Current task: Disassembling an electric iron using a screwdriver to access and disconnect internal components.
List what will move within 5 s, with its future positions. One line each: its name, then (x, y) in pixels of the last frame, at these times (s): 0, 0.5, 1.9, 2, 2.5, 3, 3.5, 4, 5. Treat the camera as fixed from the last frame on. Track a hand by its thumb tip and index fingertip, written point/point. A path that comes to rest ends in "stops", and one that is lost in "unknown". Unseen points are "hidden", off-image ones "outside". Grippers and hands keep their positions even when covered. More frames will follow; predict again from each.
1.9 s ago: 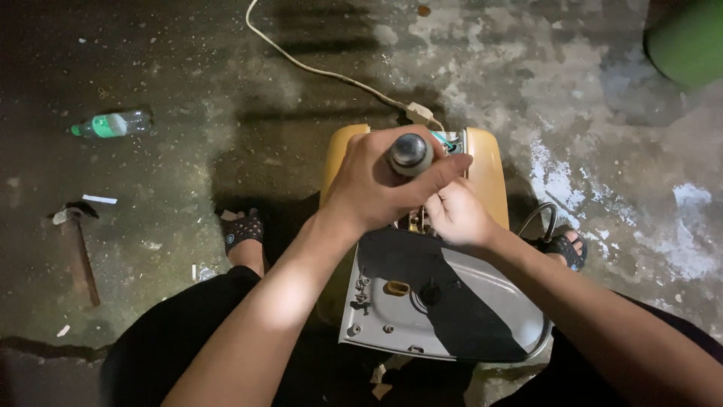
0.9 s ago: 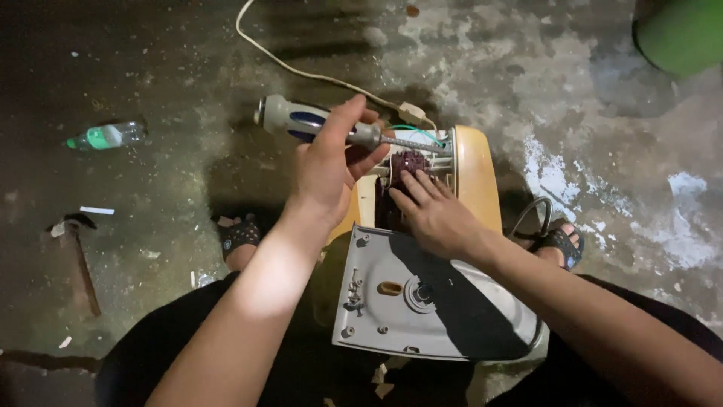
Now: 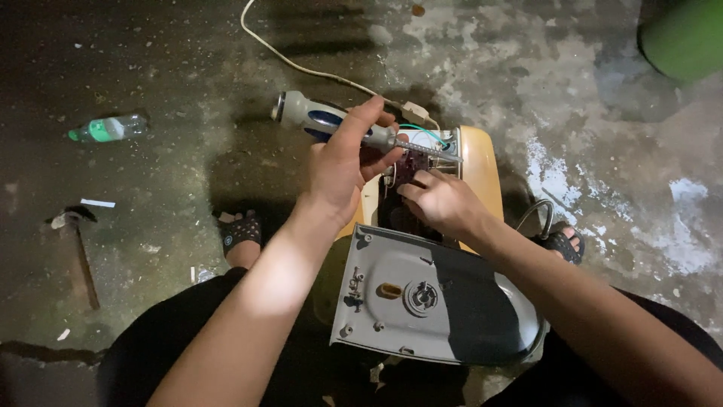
gray and blue screwdriver: (356, 130) (352, 128) (369, 129) (370, 131) (377, 131) (378, 131) (374, 131) (375, 130) (381, 138)
left hand: (378, 99)/(388, 122) (376, 98)/(386, 121) (394, 102)/(399, 127) (396, 102)/(400, 128) (403, 101)/(407, 131) (405, 103)/(409, 129) (400, 100)/(405, 125) (401, 102)/(405, 127) (407, 104)/(411, 132)
right hand: (407, 200)/(404, 190) (395, 210)/(401, 198) (396, 201)/(389, 195) (395, 206)/(384, 198) (397, 207)/(382, 201) (395, 207)/(381, 200) (396, 208)/(390, 203) (398, 206)/(396, 199) (375, 203)/(391, 187)

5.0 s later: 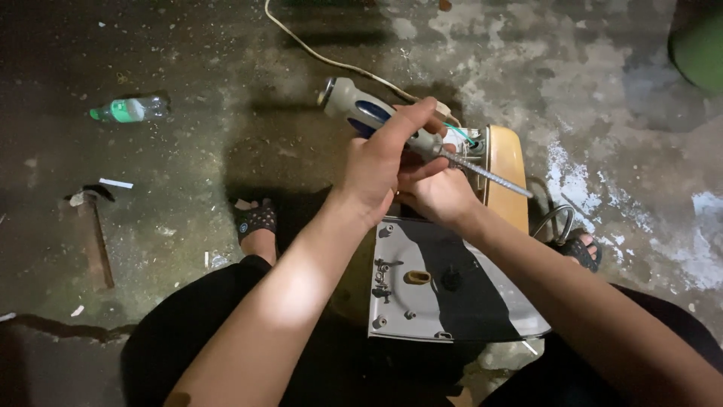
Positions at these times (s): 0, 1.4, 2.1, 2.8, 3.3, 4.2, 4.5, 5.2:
gray and blue screwdriver: (407, 133) (402, 129) (401, 127) (434, 152) (439, 191) (425, 171) (411, 159) (412, 161)
gray plastic cover panel: (461, 282) (461, 282) (461, 282) (461, 282) (461, 282) (459, 279) (477, 271) (521, 210)
left hand: (437, 101)/(436, 129) (431, 94)/(433, 122) (432, 91)/(432, 118) (460, 160)/(431, 176) (443, 200)/(425, 206) (426, 190)/(402, 191) (416, 174)/(395, 180) (423, 183)/(400, 178)
right hand: (387, 200)/(404, 185) (425, 216)/(421, 212) (448, 213)/(433, 212) (445, 219)/(447, 216) (452, 220)/(450, 219) (447, 228)/(441, 228) (471, 222)/(458, 222) (540, 171)/(537, 175)

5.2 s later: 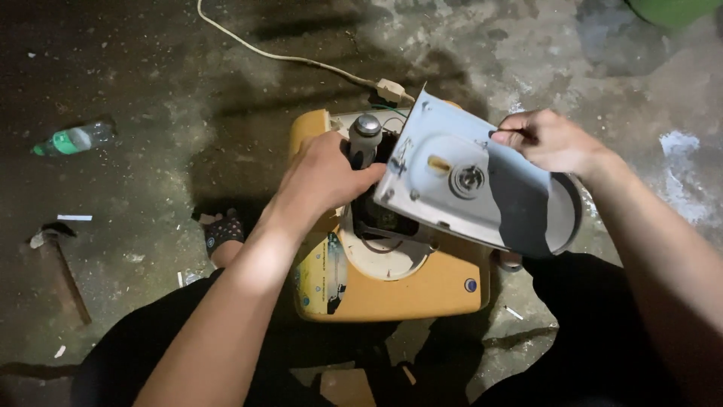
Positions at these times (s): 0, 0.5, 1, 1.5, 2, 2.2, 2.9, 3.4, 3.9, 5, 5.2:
gray and blue screwdriver: (361, 151) (366, 158) (381, 181) (385, 186) (393, 183) (406, 188) (375, 144) (350, 129) (333, 118) (313, 99) (313, 101)
gray plastic cover panel: (480, 184) (464, 166) (459, 167) (453, 167) (452, 167) (449, 166) (460, 159) (450, 168) stops
left hand: (375, 173)/(354, 170) (377, 175)/(354, 185) (394, 203)/(368, 204) (397, 209)/(372, 211) (405, 208)/(379, 207) (415, 209)/(393, 200) (402, 133)/(388, 145) (372, 103)/(371, 130) (350, 89)/(349, 113) (304, 66)/(338, 88) (303, 69)/(336, 90)
right hand: (499, 141)/(499, 145) (490, 134)/(496, 144) (486, 144)/(492, 143) (476, 154)/(488, 146) (470, 160)/(488, 145) (464, 157)/(485, 149) (471, 131)/(511, 111) (426, 168)/(399, 191) (408, 216)/(399, 206) (357, 191)/(355, 191) (360, 197)/(359, 192)

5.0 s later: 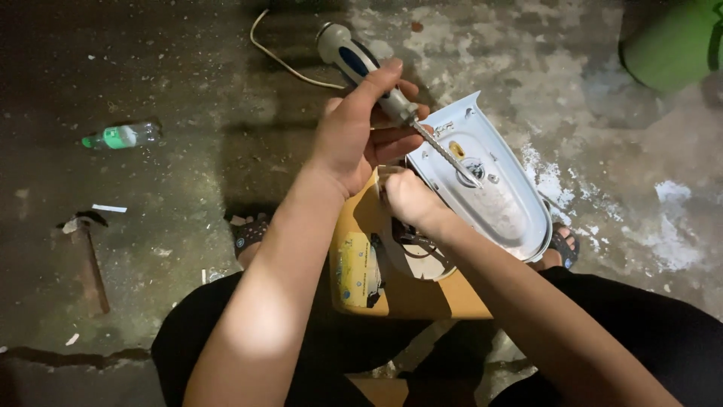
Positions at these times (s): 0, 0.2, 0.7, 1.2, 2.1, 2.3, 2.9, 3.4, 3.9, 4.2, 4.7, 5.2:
gray and blue screwdriver: (390, 99) (389, 101) (394, 101) (399, 107) (404, 121) (396, 120) (389, 109) (389, 120) (390, 129) (379, 117) (387, 119) (387, 114)
gray plastic cover panel: (480, 180) (480, 180) (480, 180) (480, 180) (484, 164) (466, 176) (447, 201) (446, 200) (444, 195) (442, 192) (450, 186) (450, 186)
left hand: (390, 70)/(409, 92) (389, 73)/(407, 94) (393, 75)/(413, 96) (401, 79)/(418, 103) (409, 98)/(422, 122) (400, 96)/(413, 117) (398, 90)/(408, 113) (412, 120)/(404, 115) (411, 132)/(407, 126) (416, 110)/(408, 118) (412, 104)/(403, 114) (416, 105)/(401, 117)
right hand: (387, 196)/(385, 196) (390, 202)/(388, 198) (406, 261)/(394, 248) (414, 263)/(409, 250) (524, 167)/(528, 159) (519, 187)/(508, 172) (493, 212)/(517, 221) (493, 172)/(499, 164) (479, 179)/(495, 174) (475, 180)/(493, 174) (456, 181)/(451, 161) (458, 175)/(455, 170)

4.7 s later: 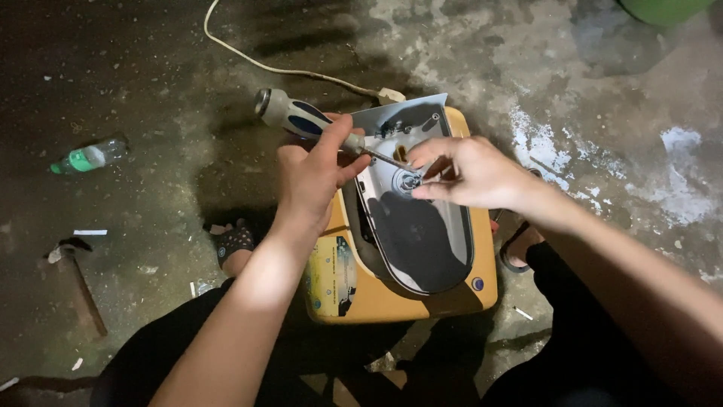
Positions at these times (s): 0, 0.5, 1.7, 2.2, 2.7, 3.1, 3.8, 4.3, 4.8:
gray and blue screwdriver: (330, 132) (329, 127) (349, 135) (351, 132) (350, 130) (348, 129) (342, 121) (344, 123) (346, 125)
gray plastic cover panel: (411, 196) (411, 196) (411, 196) (411, 196) (411, 196) (416, 194) (416, 219) (430, 215) (436, 215)
left hand: (352, 115)/(351, 123) (356, 116)/(349, 126) (380, 138)/(370, 136) (376, 124)/(375, 138) (368, 113)/(367, 124) stops
right hand: (422, 184)/(416, 161) (425, 176)/(421, 171) (422, 188)/(417, 178) (407, 194)/(406, 185) (454, 149)/(449, 129) (446, 164)/(458, 159) (448, 178)/(458, 179) (461, 182)/(475, 171) (420, 156)/(428, 153)

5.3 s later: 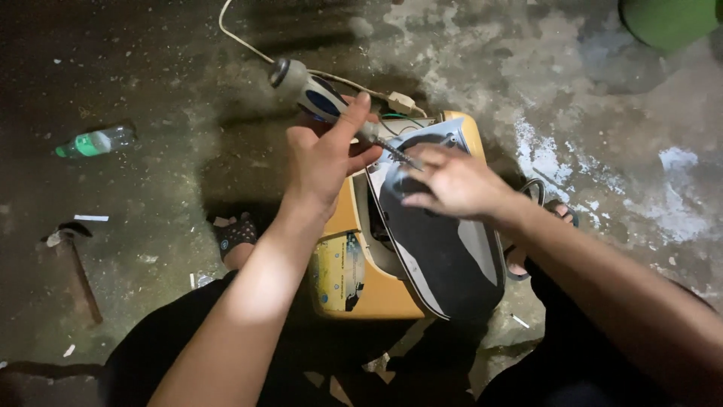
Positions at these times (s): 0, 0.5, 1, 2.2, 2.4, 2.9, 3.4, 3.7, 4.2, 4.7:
gray and blue screwdriver: (345, 114) (342, 114) (344, 116) (348, 116) (350, 116) (350, 118) (361, 125) (366, 130) (357, 123) (355, 120)
left hand: (369, 95)/(368, 108) (367, 92)/(370, 111) (366, 95)/(367, 111) (372, 100)/(371, 114) (374, 100)/(372, 115) (376, 104)/(374, 121) (390, 113)/(385, 128) (393, 118)/(388, 130) (384, 111)/(380, 125) (383, 108)/(379, 123)
right hand: (405, 201)/(409, 170) (408, 219)/(391, 184) (408, 213)/(394, 199) (417, 206)/(384, 186) (418, 202)/(389, 182) (405, 208)/(397, 180) (404, 202)/(398, 174) (405, 198)/(407, 173) (408, 187)/(413, 178) (408, 180)/(409, 160)

